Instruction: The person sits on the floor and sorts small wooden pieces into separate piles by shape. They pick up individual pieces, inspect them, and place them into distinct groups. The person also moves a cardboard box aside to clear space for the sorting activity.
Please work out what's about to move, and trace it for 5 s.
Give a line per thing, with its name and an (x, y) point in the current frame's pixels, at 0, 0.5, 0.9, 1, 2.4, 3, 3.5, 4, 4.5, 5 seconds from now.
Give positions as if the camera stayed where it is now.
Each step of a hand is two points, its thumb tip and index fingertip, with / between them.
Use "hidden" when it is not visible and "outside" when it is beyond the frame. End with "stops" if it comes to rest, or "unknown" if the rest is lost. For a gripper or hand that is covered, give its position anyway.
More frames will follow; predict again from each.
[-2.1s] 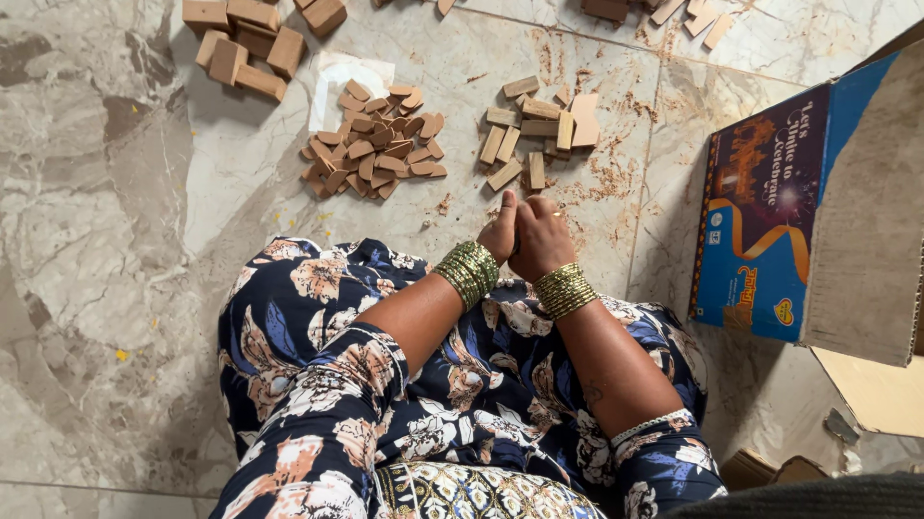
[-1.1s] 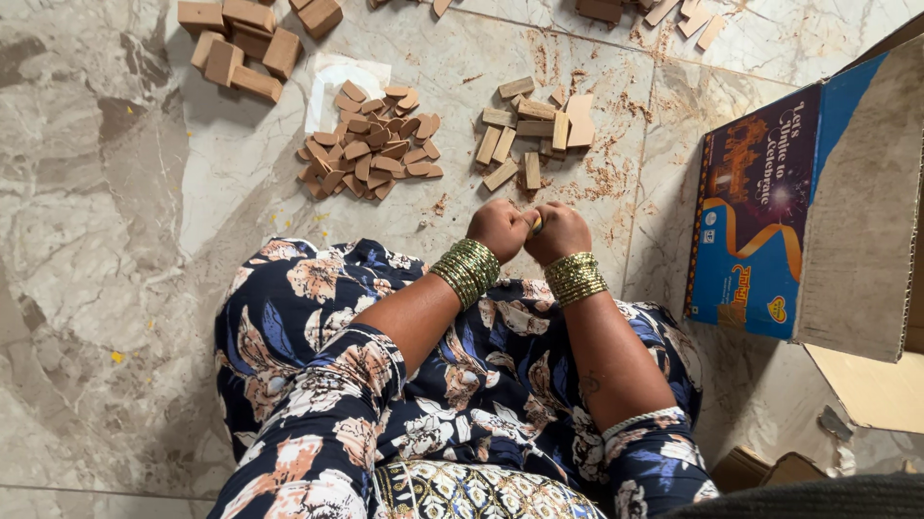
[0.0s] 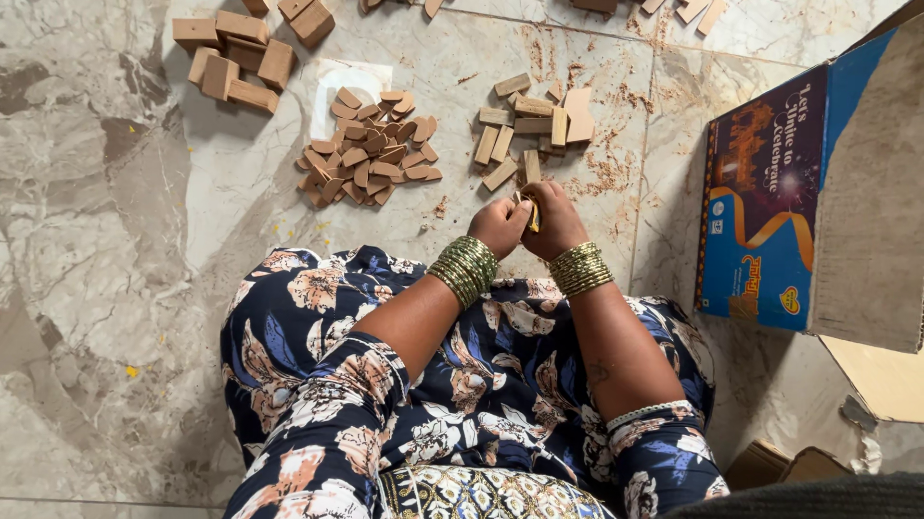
small rectangular wooden block: (520, 203) (518, 205) (527, 218) (522, 214) (523, 217) (514, 215) (509, 214) (508, 215) (515, 221) (522, 225)
small yellow sandpaper piece: (534, 218) (525, 224) (543, 207) (544, 207) (532, 220) (518, 225) (520, 227) stops
left hand: (527, 204)/(519, 219) (520, 210)/(513, 218) (512, 208)/(519, 220) (504, 198)/(511, 214) (528, 211)/(533, 223) (515, 187)/(513, 200) (497, 174)/(504, 198) (495, 173)/(498, 193) (534, 204)/(533, 220) (508, 188)/(527, 230)
right hand: (520, 221)/(525, 189) (513, 235)/(513, 191) (527, 221)/(542, 180) (525, 214)/(543, 170) (529, 229)/(526, 202) (507, 230)/(515, 190) (507, 229)/(511, 195) (500, 236)/(503, 177) (523, 222)/(529, 195) (509, 220)/(511, 193)

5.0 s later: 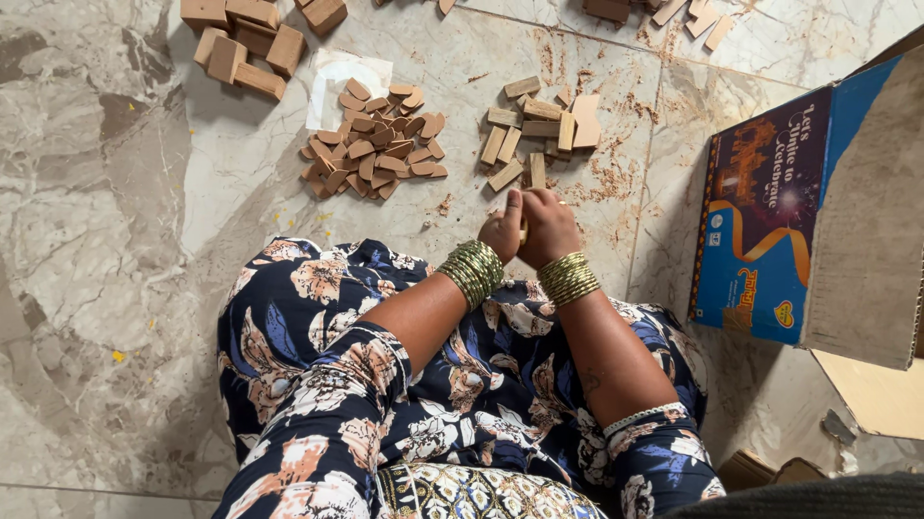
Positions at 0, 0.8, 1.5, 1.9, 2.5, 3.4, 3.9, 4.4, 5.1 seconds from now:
small rectangular wooden block: (521, 228) (526, 230) (540, 208) hidden hidden hidden hidden (523, 229) (520, 231)
small yellow sandpaper piece: (524, 234) (534, 226) (543, 221) hidden hidden (524, 230) (532, 226) (540, 222) (530, 227)
left hand: (510, 189)/(525, 233) (525, 193)/(545, 203) (538, 203)/(534, 219) (523, 193)/(530, 203) (505, 185)/(502, 182) (516, 191)/(535, 214) (505, 185)/(520, 214) (509, 188)/(531, 219) (509, 189)/(528, 220)
right hand: (510, 222)/(514, 195) (513, 219)/(518, 195) (534, 217)/(541, 191) (515, 221)/(519, 192) (504, 232)/(511, 191) (520, 221)/(524, 194) (496, 236)/(498, 202) (534, 230)/(547, 202) (529, 230)/(530, 206)

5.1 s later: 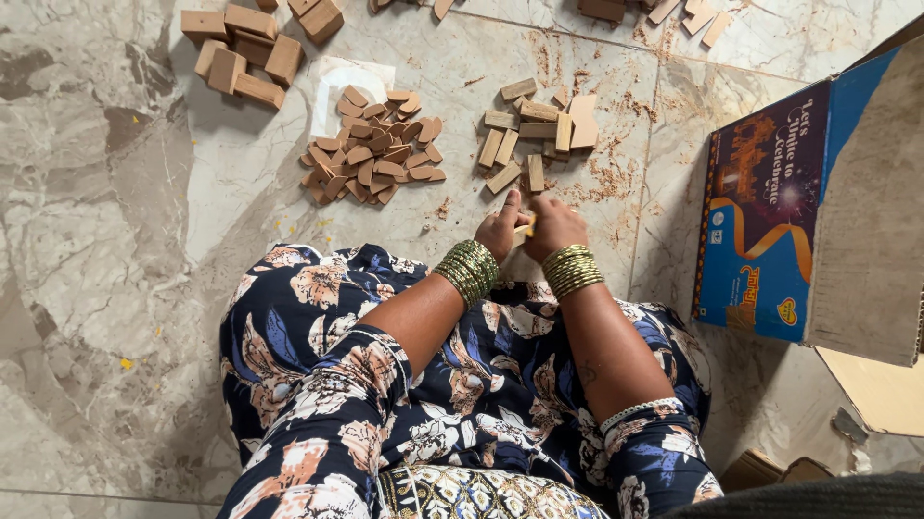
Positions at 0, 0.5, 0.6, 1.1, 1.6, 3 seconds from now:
left hand: (509, 191)/(530, 221) (504, 187)/(523, 214) (509, 189)/(529, 215) (496, 183)/(519, 218) (510, 188)/(529, 218) (518, 193)/(539, 200)
right hand: (530, 231)/(531, 207) (494, 243)/(498, 206) (498, 237)/(504, 209) (520, 226)/(524, 195) (497, 232)/(507, 207) (510, 229)/(520, 214)

